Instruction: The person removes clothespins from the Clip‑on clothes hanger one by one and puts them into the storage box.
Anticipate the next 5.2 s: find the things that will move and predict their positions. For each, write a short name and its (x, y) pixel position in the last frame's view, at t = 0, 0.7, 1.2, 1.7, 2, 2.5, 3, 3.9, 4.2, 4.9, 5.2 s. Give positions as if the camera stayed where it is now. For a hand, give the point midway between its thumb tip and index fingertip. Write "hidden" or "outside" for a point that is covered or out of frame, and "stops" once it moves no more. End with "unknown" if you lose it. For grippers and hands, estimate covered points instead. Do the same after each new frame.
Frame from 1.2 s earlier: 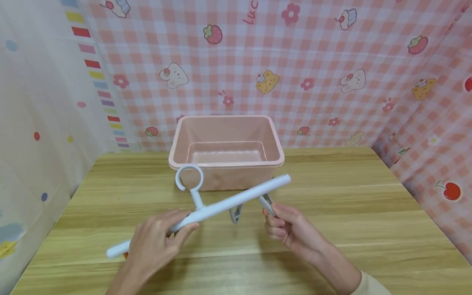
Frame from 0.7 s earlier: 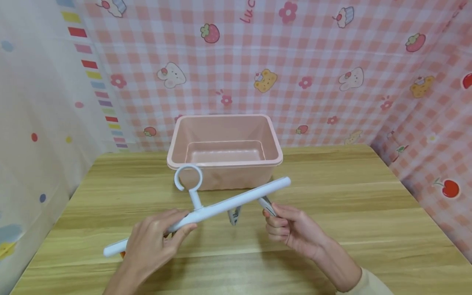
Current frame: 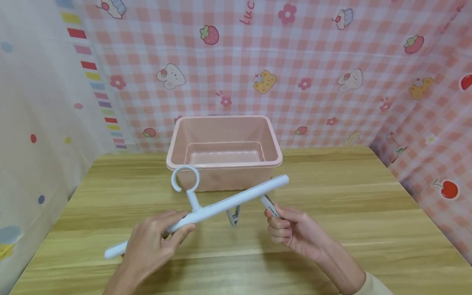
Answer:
white clip-on clothes hanger: (198, 214) (193, 212) (198, 216) (200, 216) (199, 216) (199, 216) (196, 216) (204, 206) (211, 206) stops
gray clothespin: (270, 206) (285, 203) (269, 146) (240, 134) (230, 130) (223, 159) hidden hidden hidden hidden hidden
gray clothespin: (234, 216) (228, 214) (229, 218) (230, 221) (229, 220) (228, 221) (227, 221) (237, 209) (244, 211) (253, 208) (253, 209)
orange clothespin: (121, 256) (117, 258) (120, 260) (121, 259) (121, 259) (120, 260) (119, 259) (127, 254) (133, 255) (138, 255) (137, 254)
left hand: (195, 218) (192, 216) (196, 218) (196, 220) (196, 221) (193, 223) (194, 221) (200, 215) (204, 217) (208, 215) (208, 213)
right hand: (269, 208) (279, 210) (264, 153) (236, 140) (228, 138) (226, 135) (226, 133) (267, 193) (258, 200) (246, 214) (247, 211)

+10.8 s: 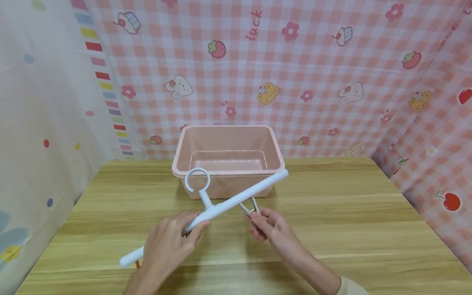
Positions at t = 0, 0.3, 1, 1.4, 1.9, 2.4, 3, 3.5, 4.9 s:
orange clothespin: (137, 265) (139, 264) (139, 261) (140, 261) (140, 261) (141, 261) (141, 261) (144, 260) (144, 258)
right hand: (246, 214) (249, 215) (247, 214) (250, 214) (248, 215) (254, 215) (250, 216) (252, 215) (256, 216)

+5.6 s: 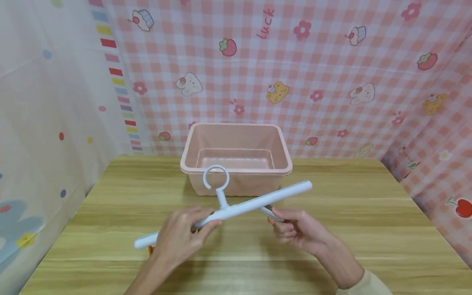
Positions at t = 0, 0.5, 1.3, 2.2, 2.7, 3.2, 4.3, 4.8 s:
white clip-on clothes hanger: (225, 212) (225, 207) (224, 210) (225, 203) (224, 207) (224, 212) (215, 206) (218, 209)
gray clothespin: (271, 214) (269, 208) (268, 212) (264, 208) (266, 211) (274, 216) (288, 198) (261, 141)
orange clothespin: (151, 250) (152, 247) (149, 245) (151, 248) (147, 245) stops
left hand: (220, 215) (218, 212) (218, 213) (219, 210) (217, 211) (218, 215) (211, 210) (212, 214)
right hand: (270, 214) (264, 209) (267, 213) (257, 211) (266, 214) (272, 215) (283, 206) (258, 147)

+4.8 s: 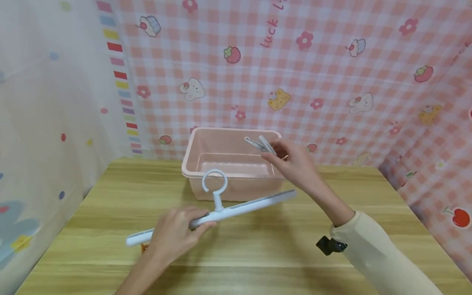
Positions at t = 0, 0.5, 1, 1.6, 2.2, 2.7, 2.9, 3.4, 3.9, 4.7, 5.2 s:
white clip-on clothes hanger: (219, 214) (220, 215) (219, 217) (217, 217) (223, 223) (225, 224) (226, 224) (242, 210) (253, 204) (265, 207) (264, 208)
gray clothespin: (263, 146) (251, 146) (237, 169) stops
orange clothespin: (145, 247) (147, 248) (146, 249) (143, 251) (145, 253) (147, 250) (154, 243) (169, 225) (172, 214) (175, 208) (181, 214)
left hand: (213, 218) (214, 221) (215, 221) (213, 221) (217, 225) (218, 227) (211, 224) (171, 208) (178, 210) (182, 207) (185, 208)
right hand: (261, 152) (247, 148) (249, 144) (263, 164) (255, 209) (259, 216) (260, 216) (276, 208) (284, 206) (294, 213) (294, 213)

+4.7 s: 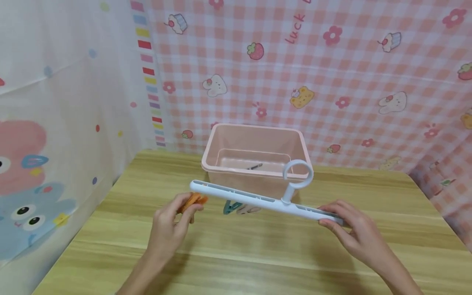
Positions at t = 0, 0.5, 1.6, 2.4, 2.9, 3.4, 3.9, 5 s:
white clip-on clothes hanger: (283, 206) (283, 207) (283, 210) (286, 210) (296, 206) (303, 211) (318, 222) (329, 230)
orange clothespin: (195, 201) (200, 207) (195, 199) (204, 204) (204, 204) (203, 175) (229, 147) (258, 168)
left hand: (202, 200) (205, 202) (199, 195) (207, 197) (210, 198) (203, 169) (233, 146) (248, 147)
right hand: (314, 214) (314, 214) (313, 219) (314, 220) (322, 218) (329, 223) (346, 232) (356, 241)

